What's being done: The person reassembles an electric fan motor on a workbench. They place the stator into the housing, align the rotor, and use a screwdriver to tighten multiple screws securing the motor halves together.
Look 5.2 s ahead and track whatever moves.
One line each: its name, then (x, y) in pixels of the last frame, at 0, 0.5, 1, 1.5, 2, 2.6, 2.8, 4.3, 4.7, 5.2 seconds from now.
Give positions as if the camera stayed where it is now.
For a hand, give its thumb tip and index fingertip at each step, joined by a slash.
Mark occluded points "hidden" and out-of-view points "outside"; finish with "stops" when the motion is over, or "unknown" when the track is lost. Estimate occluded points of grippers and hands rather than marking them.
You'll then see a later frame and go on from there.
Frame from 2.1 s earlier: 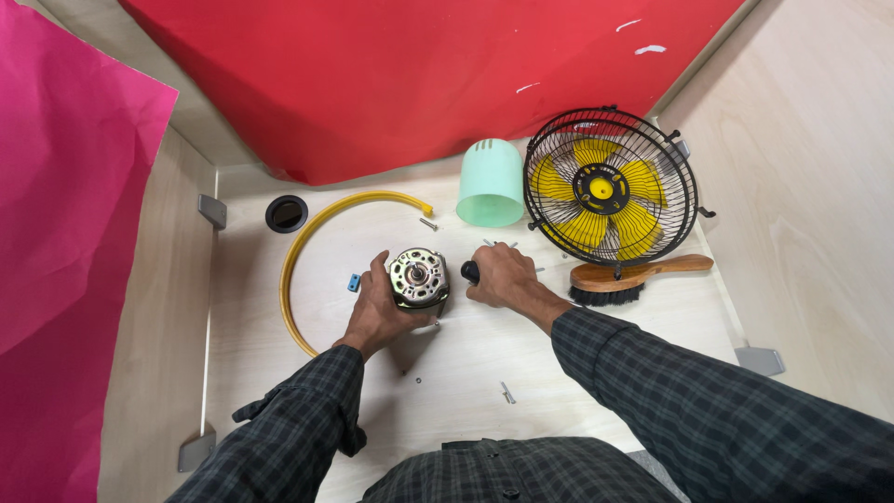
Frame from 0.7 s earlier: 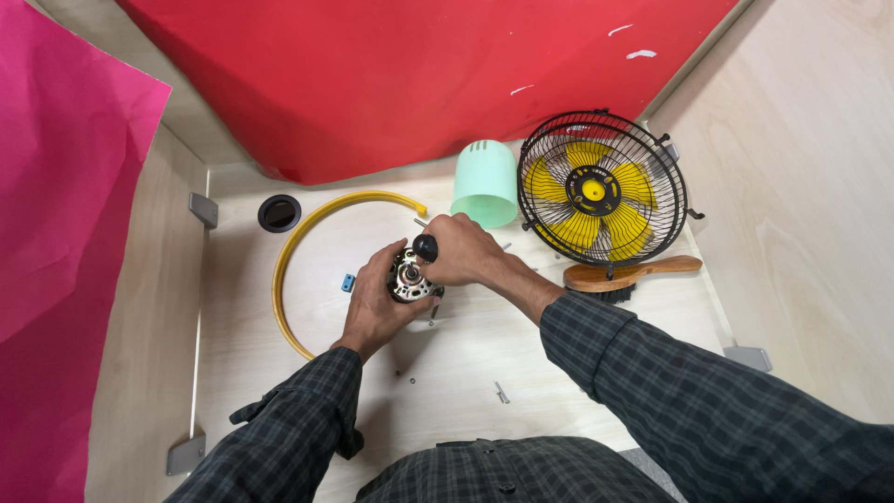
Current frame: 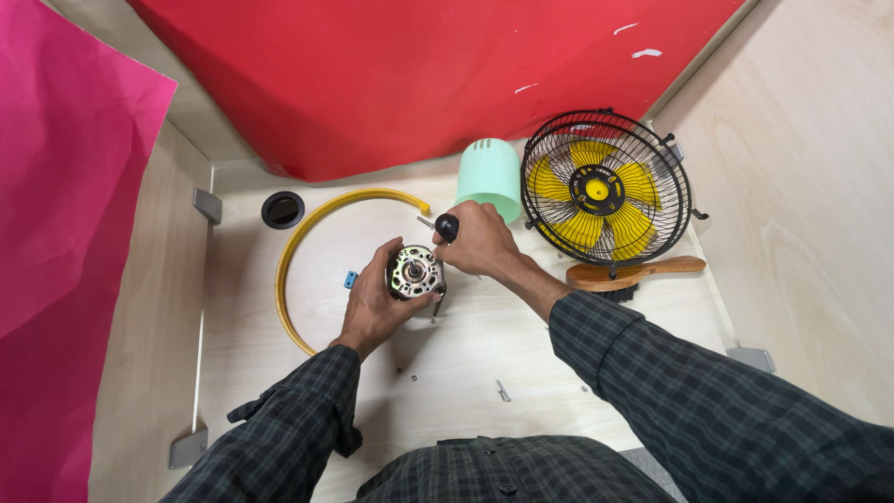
black-handled screwdriver: (451, 235) (448, 242) (453, 234) (441, 250) (448, 240) (437, 252) (437, 252) (491, 272) stops
left hand: (437, 304)/(401, 244) (439, 304)/(408, 248) (438, 303)/(408, 247) (440, 305)/(410, 248) (437, 305)/(405, 247) (437, 306)/(406, 250) (438, 306)/(408, 249) (437, 307)/(385, 257) (435, 305)/(384, 256) (436, 307)/(390, 262)
right hand: (440, 251)/(442, 243) (439, 263)/(438, 255) (431, 248)/(435, 242) (429, 255)/(428, 251) (422, 249)/(435, 246) (423, 256)/(424, 252) (422, 254)/(421, 248) (445, 248)/(450, 245) stops

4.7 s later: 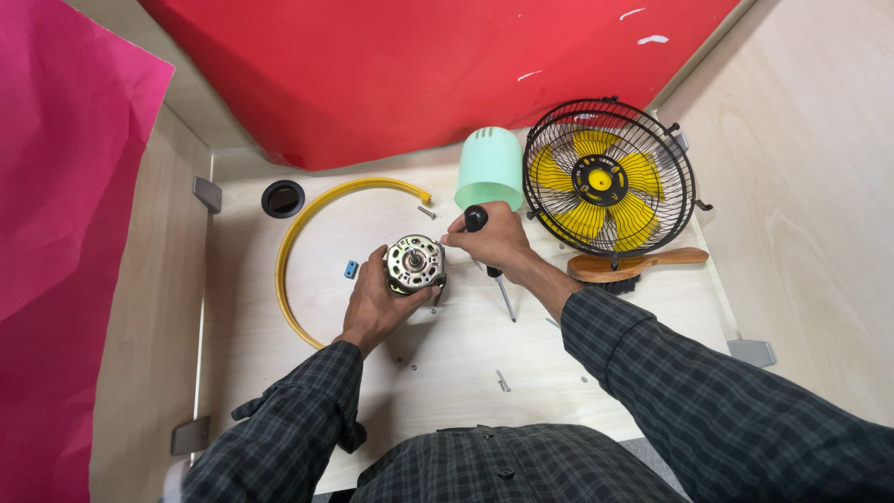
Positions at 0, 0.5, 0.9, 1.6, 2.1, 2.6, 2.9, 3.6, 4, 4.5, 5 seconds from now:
black-handled screwdriver: (492, 265) (493, 265) (494, 264) (499, 264) (502, 262) (515, 291) (513, 295) (501, 272) (484, 268) (489, 269) (482, 273)
long silver screw: (440, 243) (442, 244) (443, 241) (446, 241) (446, 239) (468, 264) (466, 266) stops
left hand: (436, 296)/(385, 247) (438, 298)/(391, 253) (439, 297)/(385, 245) (439, 291)/(401, 236) stops
right hand: (444, 241)/(451, 237) (446, 242)/(451, 239) (449, 238)/(454, 234) (452, 237)/(458, 234) (453, 234)/(463, 237) (470, 260)/(489, 266) (471, 264)/(488, 268) (453, 235)/(465, 241) (432, 243)/(428, 247) (439, 239)/(436, 243) (429, 250)/(426, 252)

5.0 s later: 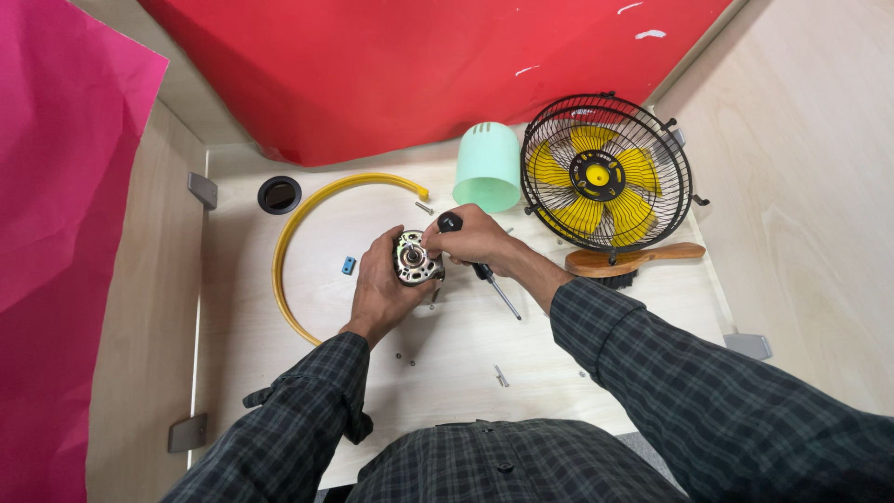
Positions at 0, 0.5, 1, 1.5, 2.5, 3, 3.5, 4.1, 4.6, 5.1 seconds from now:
black-handled screwdriver: (481, 267) (486, 266) (499, 237) (505, 272) (484, 252) (481, 259) (475, 257) (474, 256) (485, 248) (482, 256)
long silver screw: (459, 260) (459, 260) (459, 260) (459, 260) (432, 216) (422, 224) (415, 224) (416, 228) (430, 229) hidden
right hand: (428, 244)/(425, 247) (434, 245)/(433, 239) (450, 210)/(451, 205) (461, 239)/(462, 239) (440, 218)/(439, 217) (431, 228)/(432, 223) (425, 229)/(427, 226) (424, 228)/(426, 223) (438, 224)/(438, 220) (435, 233)/(443, 236)

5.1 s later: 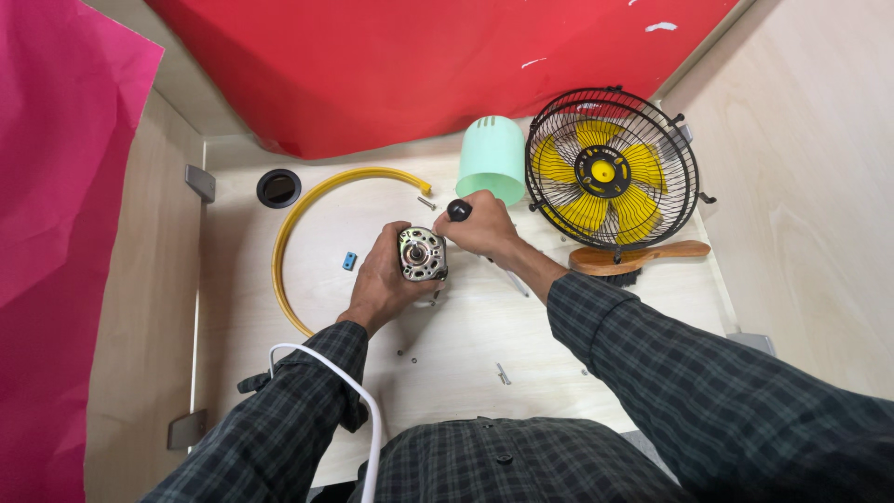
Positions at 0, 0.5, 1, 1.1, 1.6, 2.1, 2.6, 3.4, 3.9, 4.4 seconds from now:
metal fan motor: (422, 254) (425, 256) (424, 253) (424, 253) (421, 255) (422, 254) (423, 253) (418, 248) (429, 237) (424, 241)
black-handled screwdriver: (486, 251) (490, 266) (493, 275) (492, 279) (486, 283) (486, 280) (486, 282) (487, 275) (481, 250) (467, 251)
left hand: (440, 291)/(412, 231) (443, 293)/(417, 233) (444, 288)/(411, 228) (446, 289)/(413, 229) (444, 290)/(412, 232) (444, 290)/(412, 231) (444, 292)/(413, 228) (449, 281)/(407, 225) (435, 273)/(379, 236) (439, 274)/(405, 228)
right hand: (440, 228)/(448, 231) (442, 232)/(450, 233) (440, 226)/(453, 246) (435, 220)/(448, 249) (422, 250)/(438, 256) (421, 248)/(439, 257) (421, 249)/(438, 257) (414, 247)/(446, 233) (419, 248)/(453, 210) (410, 252)/(435, 213)

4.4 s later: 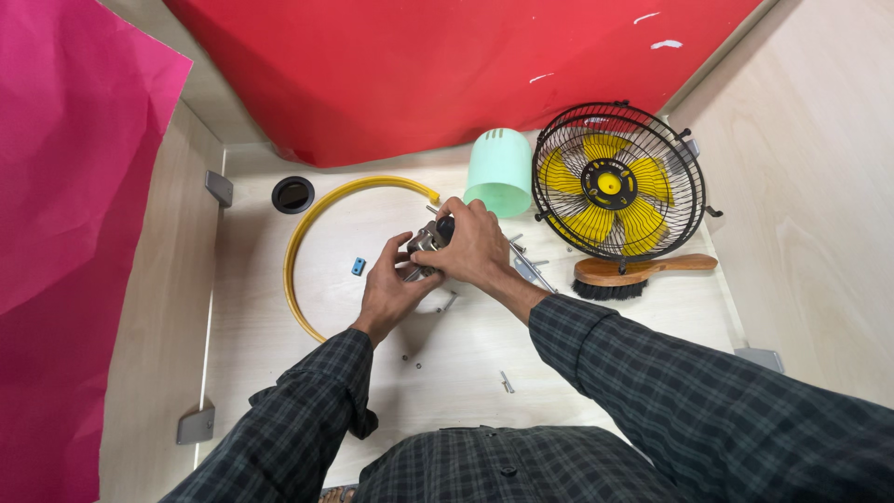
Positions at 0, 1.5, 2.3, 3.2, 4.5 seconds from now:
black-handled screwdriver: (472, 260) (479, 255) (503, 251) (486, 254) (483, 250)
left hand: (444, 282)/(411, 235) (450, 283)/(419, 235) (448, 284)/(415, 230) (452, 283)/(424, 217) (452, 286)/(430, 225)
right hand: (416, 259)/(441, 221) (425, 245)/(456, 245) (462, 224)/(464, 231) (431, 244)/(455, 242) (429, 257)/(453, 246)

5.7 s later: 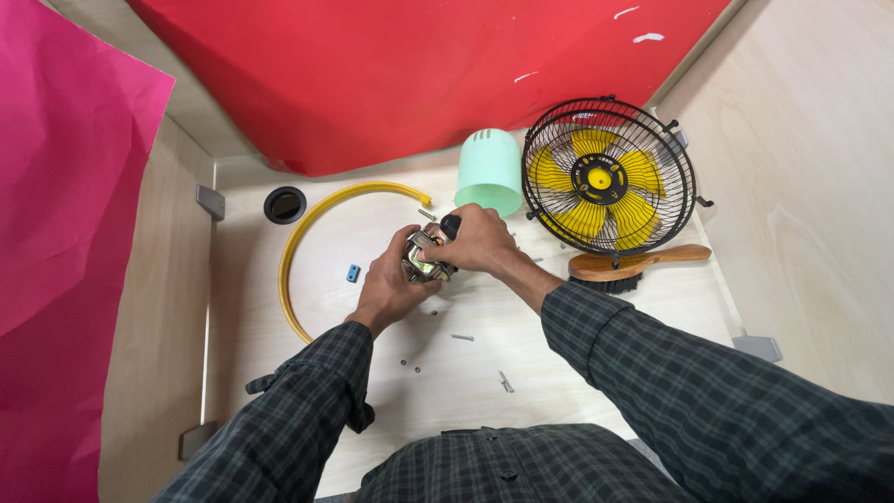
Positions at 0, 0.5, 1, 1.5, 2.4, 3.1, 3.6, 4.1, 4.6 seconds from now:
black-handled screwdriver: (475, 251) (474, 252) (511, 269) (517, 277) (510, 267) (511, 280) (529, 289) (515, 276) (543, 282)
left hand: (444, 289)/(422, 231) (443, 290)/(421, 231) (449, 285)/(415, 221) (451, 285)/(419, 237) (446, 302)/(428, 229) (446, 302)/(416, 222) (443, 297)/(405, 229) (450, 283)/(418, 242) (430, 265)/(399, 234)
right hand: (422, 260)/(446, 248) (423, 260)/(449, 250) (459, 235)/(455, 238) (465, 244)/(466, 247) (473, 263)/(481, 252) (466, 249)/(475, 249) (479, 267)/(487, 261) (475, 235)/(478, 239) (504, 254)/(507, 256)

